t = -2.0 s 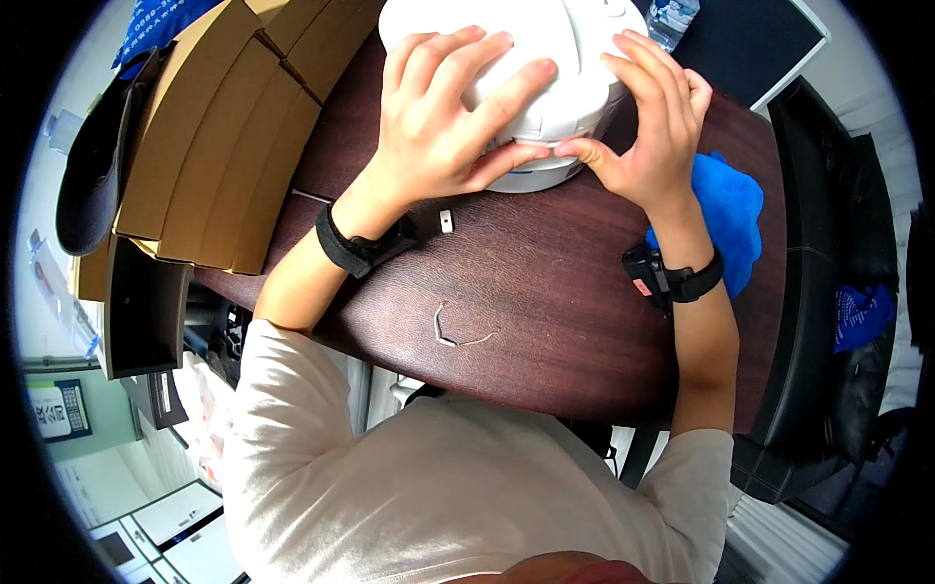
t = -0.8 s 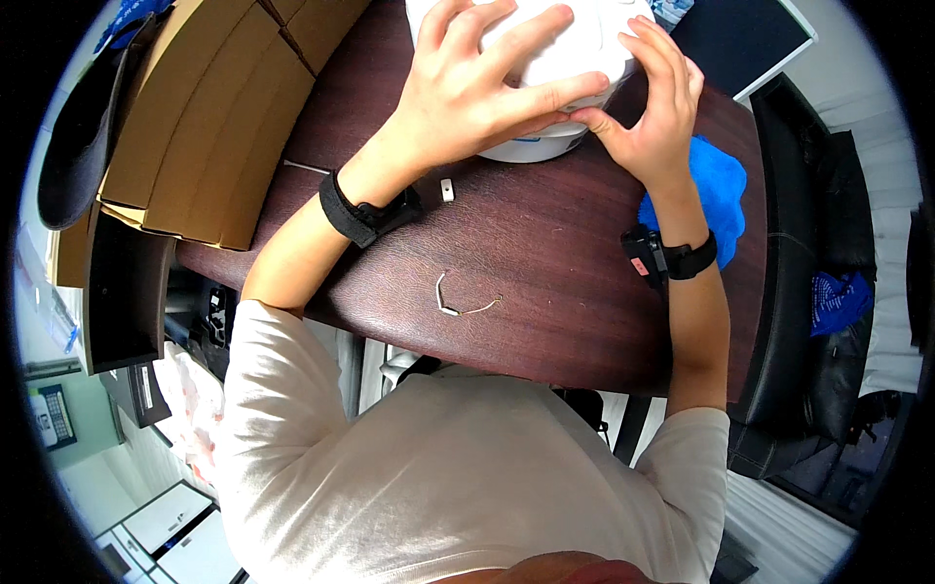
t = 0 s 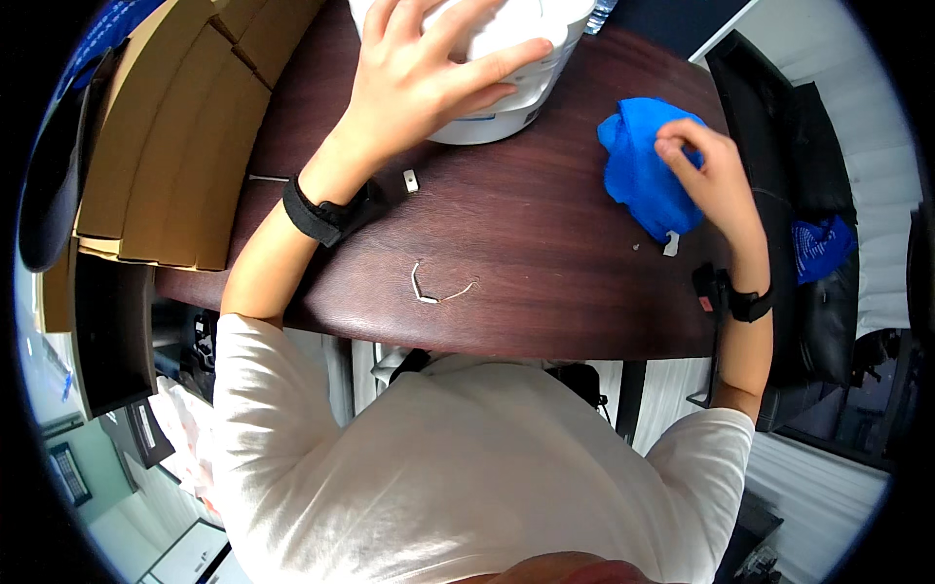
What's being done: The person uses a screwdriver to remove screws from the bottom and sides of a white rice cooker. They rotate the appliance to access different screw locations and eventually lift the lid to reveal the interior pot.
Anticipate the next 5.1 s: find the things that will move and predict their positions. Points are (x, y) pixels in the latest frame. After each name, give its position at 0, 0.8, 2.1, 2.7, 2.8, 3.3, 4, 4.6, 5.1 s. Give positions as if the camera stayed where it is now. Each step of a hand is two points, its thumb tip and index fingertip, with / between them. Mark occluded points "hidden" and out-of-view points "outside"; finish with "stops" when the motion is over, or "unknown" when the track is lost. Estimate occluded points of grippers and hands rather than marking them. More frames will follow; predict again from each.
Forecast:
small metal screw: (636, 247) (636, 247) (636, 247) (602, 194) (593, 182) (533, 107) (512, 86) hidden hidden
left hand: (504, 81)/(555, 52) (506, 88)/(522, 16) (390, 70)/(388, 73) (369, 76)/(377, 76) (374, 76)/(380, 75) (375, 76)/(380, 77) (380, 82)/(379, 80) unknown
right hand: (657, 145)/(663, 140) (537, 73)/(573, 80) (604, 67)/(629, 72) (633, 246)/(648, 251) (633, 242)/(647, 247) (531, 125)/(546, 122) (517, 93)/(531, 92) (516, 84)/(537, 131) (535, 76)/(510, 152)

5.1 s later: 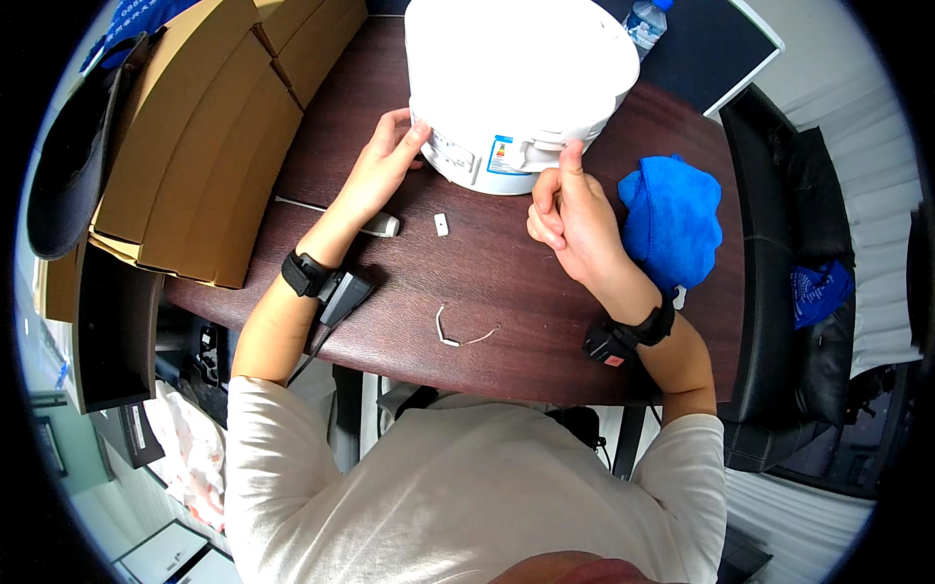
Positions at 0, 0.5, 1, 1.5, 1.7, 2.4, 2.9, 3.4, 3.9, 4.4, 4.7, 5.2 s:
right hand: (574, 138)/(543, 209) (580, 144)/(550, 185) (569, 160)/(579, 157) (566, 148)/(574, 155) (573, 145)/(555, 170) (569, 157)/(580, 176) (572, 149)/(595, 165) (571, 142)/(534, 184) (570, 157)/(574, 186) (568, 146)/(570, 184) (573, 142)/(528, 198) (578, 148)/(575, 193)

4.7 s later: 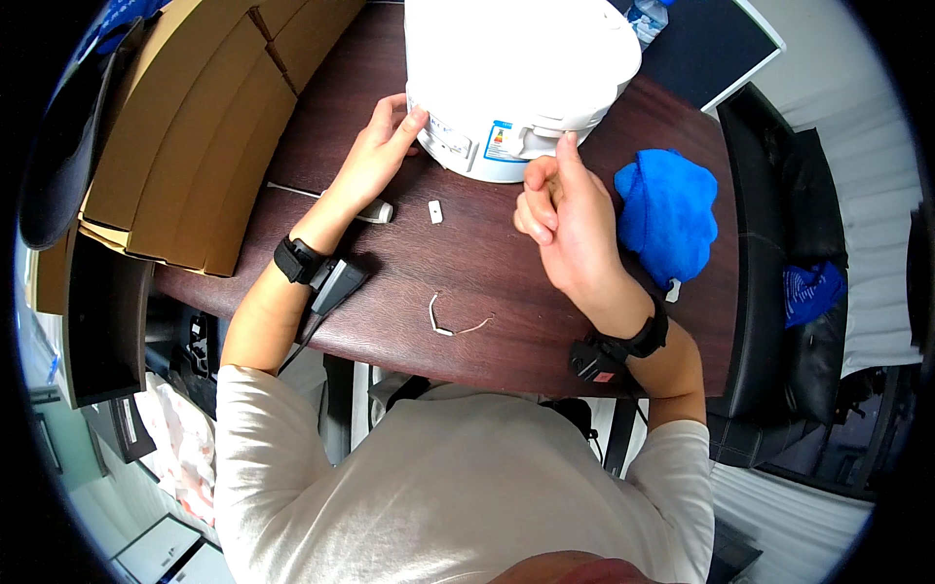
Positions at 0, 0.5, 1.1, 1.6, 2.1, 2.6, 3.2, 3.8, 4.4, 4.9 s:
left hand: (422, 109)/(413, 100) (424, 109)/(414, 100) (425, 108)/(414, 100) (422, 109)/(414, 102) (426, 110)/(417, 102) (426, 112)/(415, 103) (431, 116)/(416, 104) (431, 117)/(415, 103) (431, 116)/(415, 104) (437, 148)/(421, 115)
right hand: (573, 131)/(526, 186) (578, 137)/(574, 182) (566, 139)/(599, 155) (568, 126)/(529, 190) (569, 147)/(578, 183) (565, 134)/(587, 162) (575, 128)/(539, 200) (580, 136)/(616, 152) (569, 129)/(568, 172) (603, 152)/(580, 193)

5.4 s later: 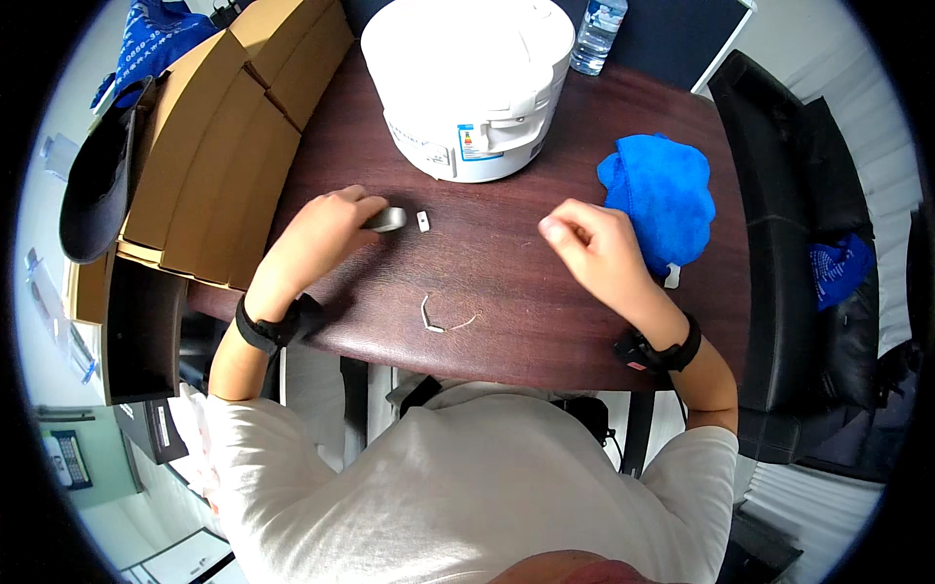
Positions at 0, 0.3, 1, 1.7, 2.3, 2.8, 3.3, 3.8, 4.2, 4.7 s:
screwdriver with grey and white handle: (355, 220) (492, 240) (620, 182) (628, 196) (629, 198) (629, 194) (619, 199) (617, 199) (618, 195) (567, 218)
left hand: (372, 242)/(385, 208) (512, 267)/(532, 220) (529, 61)/(537, 18) (535, 76)/(530, 30) (542, 77)/(534, 32) (539, 76)/(529, 34) stops
right hand: (542, 226)/(553, 235) (515, 268)/(537, 210) (651, 239)/(676, 197) (667, 255)/(687, 222) (667, 257)/(684, 227) (652, 262)/(689, 222) (635, 253)/(662, 240) (630, 243)/(654, 232) (634, 230)/(659, 226) (574, 254)/(573, 289)

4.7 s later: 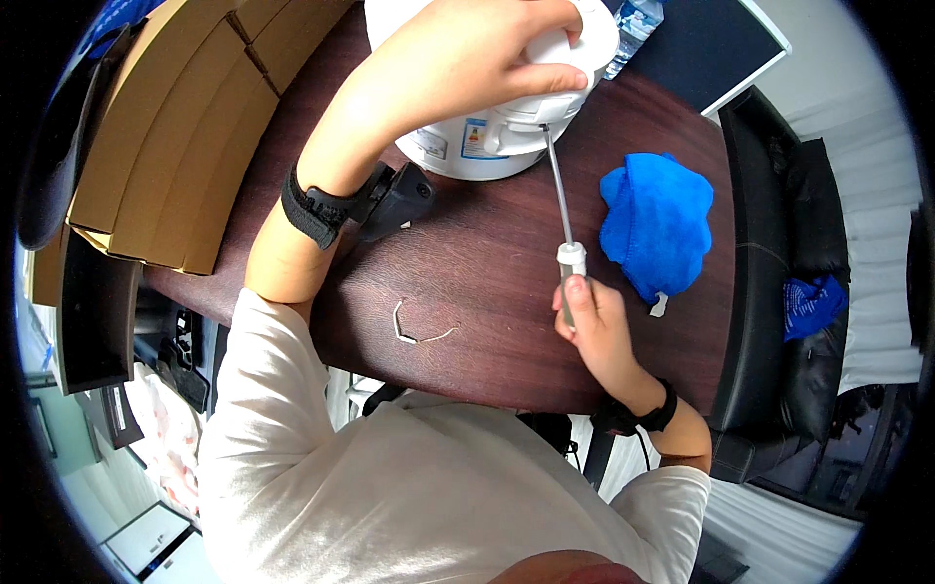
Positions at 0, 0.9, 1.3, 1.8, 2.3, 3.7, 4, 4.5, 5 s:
screwdriver with grey and white handle: (567, 237) (632, 226) (640, 219) (641, 219) (641, 219) (628, 226) (643, 218) (650, 217) (595, 242)
right hand: (567, 275)/(559, 309) (639, 267)/(654, 250) (650, 262)/(668, 239) (652, 263)/(671, 239) (650, 261)/(670, 238) (630, 269)/(650, 251) (650, 262)/(676, 236) (664, 264)/(691, 235) (606, 272)/(579, 288)

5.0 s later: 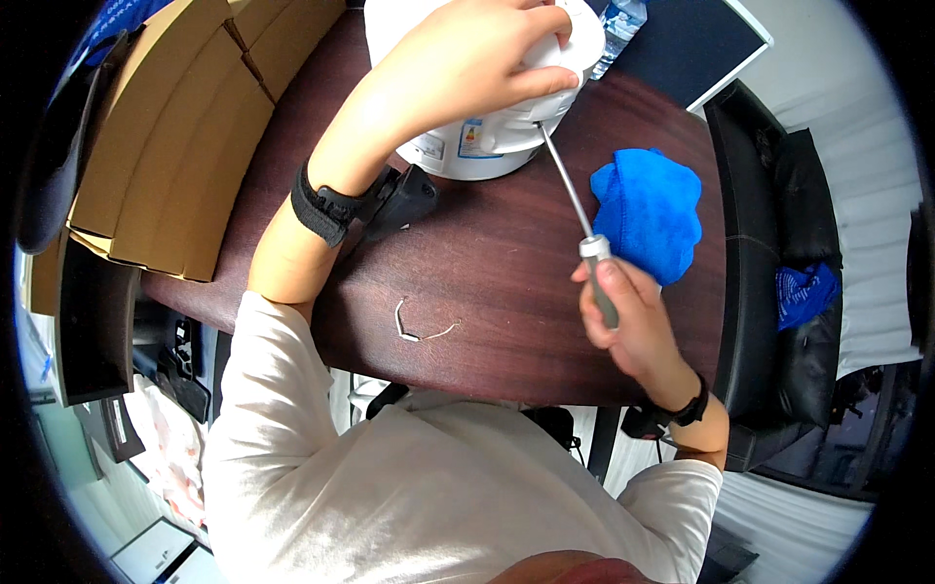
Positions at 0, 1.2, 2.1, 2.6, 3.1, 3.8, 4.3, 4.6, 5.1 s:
screwdriver with grey and white handle: (589, 234) (598, 220) (608, 225) (644, 201) (616, 213) (588, 228) (603, 218) stops
left hand: (572, 75)/(557, 35) (571, 74)/(556, 33) (573, 74)/(555, 36) (576, 75)/(556, 37) (575, 69)/(564, 42) (576, 69)/(564, 55) (573, 66)/(563, 53) (576, 68)/(568, 48) (575, 79)/(582, 49)
right hand: (601, 261)/(575, 278) (604, 254)/(605, 259) (614, 260)/(628, 249) (658, 239)/(681, 208) (619, 249)/(635, 237) (595, 259)/(585, 263) (607, 250)/(616, 240) (606, 250)/(613, 243) (601, 248)/(622, 250)

